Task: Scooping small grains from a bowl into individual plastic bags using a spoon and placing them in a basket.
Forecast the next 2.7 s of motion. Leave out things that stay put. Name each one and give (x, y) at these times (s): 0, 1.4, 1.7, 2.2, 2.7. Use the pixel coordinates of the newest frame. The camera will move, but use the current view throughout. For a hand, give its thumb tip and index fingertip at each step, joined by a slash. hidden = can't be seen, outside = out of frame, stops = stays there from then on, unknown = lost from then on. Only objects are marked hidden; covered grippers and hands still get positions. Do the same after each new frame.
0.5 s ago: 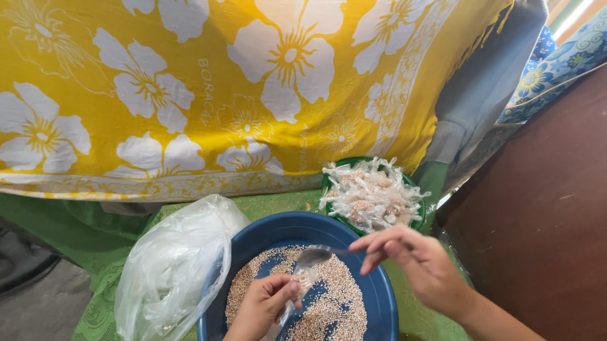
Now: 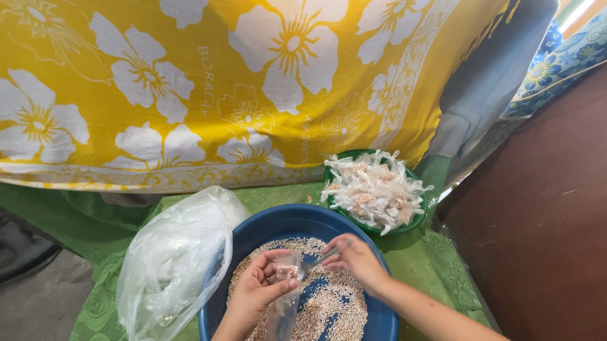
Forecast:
metal spoon: (321, 259) (366, 223) (355, 233) (333, 261) (319, 282)
small clear plastic bag: (284, 294) (309, 298) (310, 293) (293, 297) (287, 287)
left hand: (298, 284)/(290, 254) (324, 293)/(323, 263) (324, 294)/(318, 260) (308, 294)/(303, 257) (299, 287)/(292, 264)
right hand: (335, 243)/(329, 247) (398, 175)/(387, 193) (382, 195)/(369, 212) (346, 235)/(340, 244) (341, 243)/(332, 257)

